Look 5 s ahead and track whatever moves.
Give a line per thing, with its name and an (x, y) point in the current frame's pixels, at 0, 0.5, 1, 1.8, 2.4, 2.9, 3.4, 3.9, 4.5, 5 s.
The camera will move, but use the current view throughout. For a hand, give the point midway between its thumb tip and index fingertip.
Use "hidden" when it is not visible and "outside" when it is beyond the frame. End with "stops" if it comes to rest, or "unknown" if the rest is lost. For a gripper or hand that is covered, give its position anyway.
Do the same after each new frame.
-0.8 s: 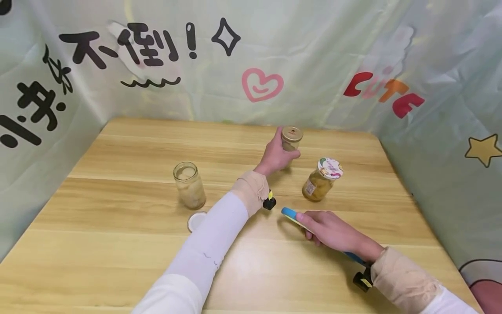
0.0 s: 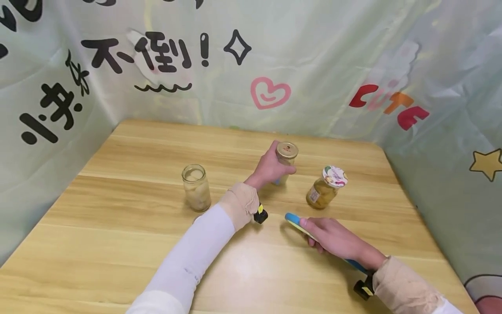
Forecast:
glass jar with blue label: (283, 165) (278, 172) (273, 182) (258, 188) (252, 191) stops
gold jar lid with white underside: (287, 150) (283, 158) (277, 167) (262, 174) (255, 176) (254, 177) (256, 176) (255, 178) stops
blue and yellow jar opener: (312, 233) (311, 234) (310, 234) (303, 227) (300, 187) (284, 180) (275, 181) (272, 184) stops
left hand: (297, 159) (292, 166) (289, 175) (274, 182) (268, 186) stops
right hand: (310, 231) (309, 232) (308, 232) (300, 226) (291, 186) (276, 180) (265, 181) (261, 183) stops

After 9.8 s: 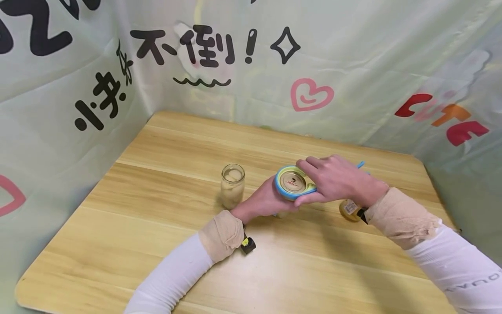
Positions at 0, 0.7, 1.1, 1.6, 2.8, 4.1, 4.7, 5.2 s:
gold jar lid with white underside: (293, 181) (293, 182) (292, 182) (293, 183) (296, 182) (321, 215) (317, 219) (302, 240)
blue and yellow jar opener: (315, 179) (315, 180) (315, 181) (315, 180) (319, 180) (339, 228) (337, 240) (326, 254)
right hand: (304, 187) (304, 186) (303, 186) (304, 187) (307, 187) (333, 218) (330, 227) (315, 244)

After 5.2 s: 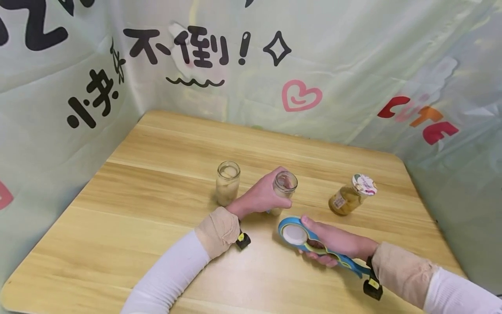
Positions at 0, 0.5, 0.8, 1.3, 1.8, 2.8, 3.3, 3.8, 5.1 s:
gold jar lid with white underside: (294, 234) (281, 236) (278, 238) (267, 230) stops
blue and yellow jar opener: (318, 245) (304, 243) (302, 241) (299, 241) (301, 242) (310, 249) (323, 243) (339, 226) (419, 208)
left hand: (296, 194) (297, 194) (297, 194) (296, 194) (297, 194) (297, 193) (300, 193) (301, 193) (334, 177)
right hand: (307, 237) (292, 237) (289, 239) (286, 239) (289, 241) (300, 247) (315, 241) (337, 221) (418, 192)

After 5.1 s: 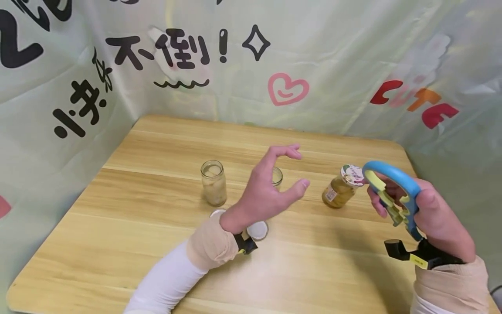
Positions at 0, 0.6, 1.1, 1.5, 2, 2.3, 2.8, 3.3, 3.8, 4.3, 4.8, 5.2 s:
blue and yellow jar opener: (398, 199) (408, 193) (394, 181) (391, 176) (378, 177) (367, 179) (351, 184) (344, 189) (338, 192) stops
jar of yellow fruit with patterned lid: (343, 188) (343, 188) (345, 184) (347, 183) (339, 184) (334, 186) (324, 190) (318, 193) (315, 193) stops
left hand: (307, 170) (346, 186) (355, 181) (362, 180) (354, 184) (350, 187) (340, 191) (334, 192) (332, 193) (328, 193) stops
right hand: (396, 182) (407, 185) (390, 177) (390, 175) (378, 175) (365, 178) (348, 185) (337, 188) (329, 190) (328, 192) stops

